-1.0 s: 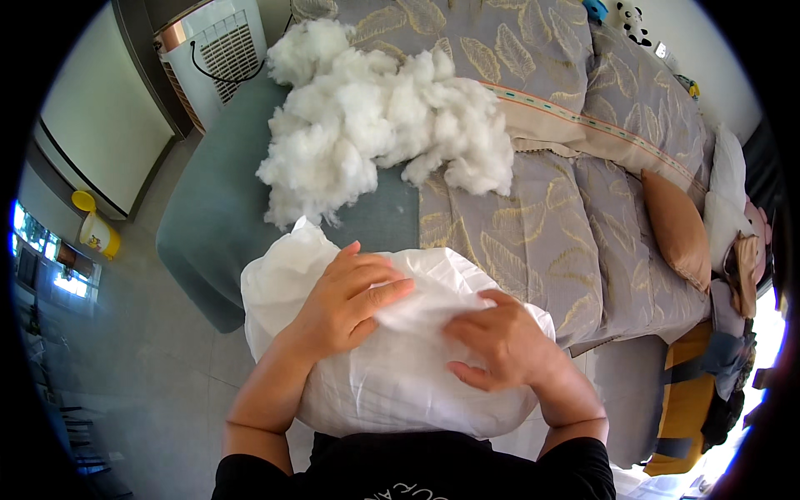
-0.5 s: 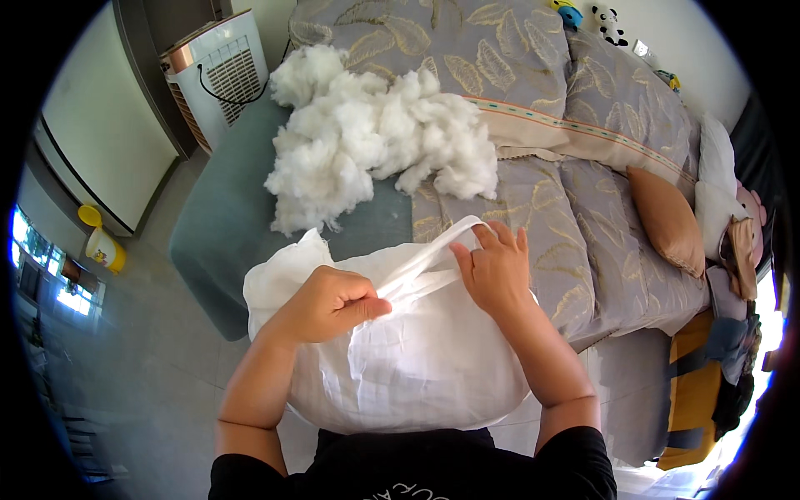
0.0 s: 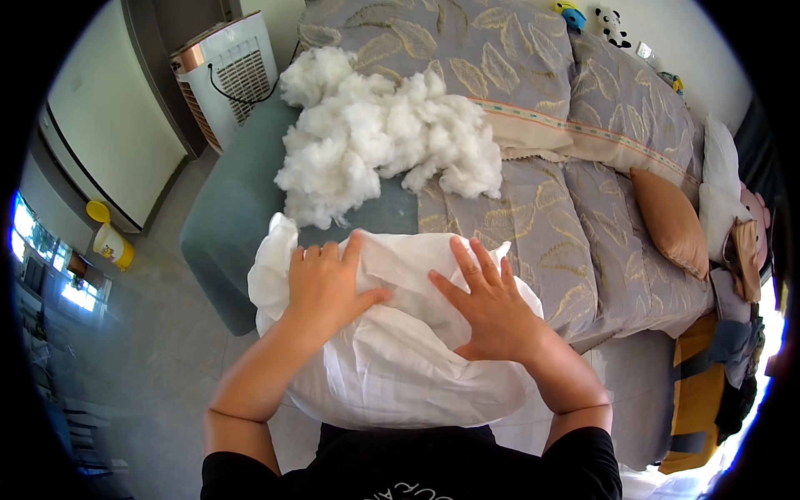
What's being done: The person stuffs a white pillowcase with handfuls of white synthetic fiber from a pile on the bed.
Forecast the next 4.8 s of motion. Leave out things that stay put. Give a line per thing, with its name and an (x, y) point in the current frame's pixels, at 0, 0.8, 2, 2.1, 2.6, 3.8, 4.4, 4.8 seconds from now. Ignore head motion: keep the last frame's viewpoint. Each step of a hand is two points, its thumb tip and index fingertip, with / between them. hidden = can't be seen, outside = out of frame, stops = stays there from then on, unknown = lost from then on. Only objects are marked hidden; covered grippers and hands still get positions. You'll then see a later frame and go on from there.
handful of white fiber: hidden (465, 168) (397, 231) (399, 240) (408, 231) (361, 238) (422, 252) (402, 294)
left hand: (375, 279)/(355, 245) (435, 227)/(429, 197) (367, 201)/(370, 200) (383, 205)/(386, 207) (416, 239)/(393, 205) (333, 216)/(343, 211) (366, 259)/(366, 220) (382, 256)/(378, 245)
right hand: (457, 345)/(437, 277) (445, 186)/(467, 164) (425, 232)/(425, 212) (415, 238)/(415, 213) (428, 240)/(430, 227) (436, 254)/(445, 230) (452, 245)/(461, 219) (413, 288)/(414, 260)

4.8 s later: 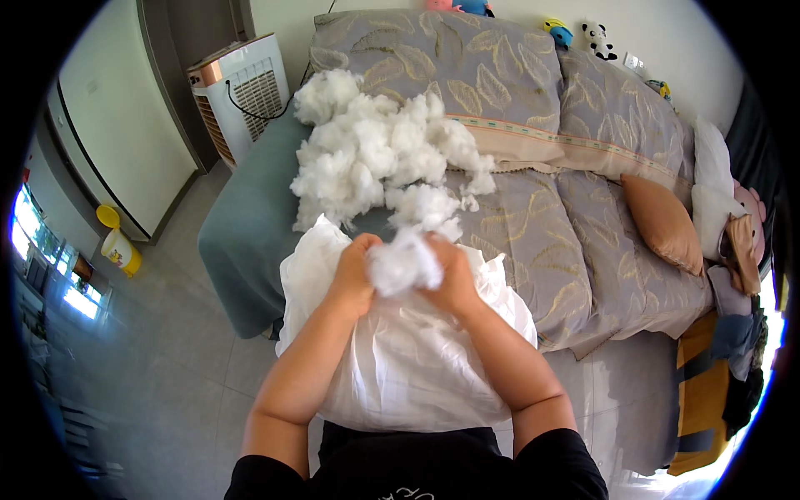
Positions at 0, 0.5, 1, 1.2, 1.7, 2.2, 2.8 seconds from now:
handful of white fiber: (404, 262) (402, 279) (412, 288) (411, 290) (408, 296) stops
left hand: (388, 246)/(384, 238) (394, 335)/(386, 325) (400, 335)/(393, 326) (393, 364)/(391, 358) (409, 282)/(415, 259) (386, 208)/(389, 216) (386, 250)/(385, 241)
right hand: (414, 273)/(415, 247) (405, 307)/(404, 283) (425, 338)/(409, 324) (427, 340)/(412, 337) (433, 224)/(429, 217) (422, 250)/(416, 234) (444, 245)/(442, 226)

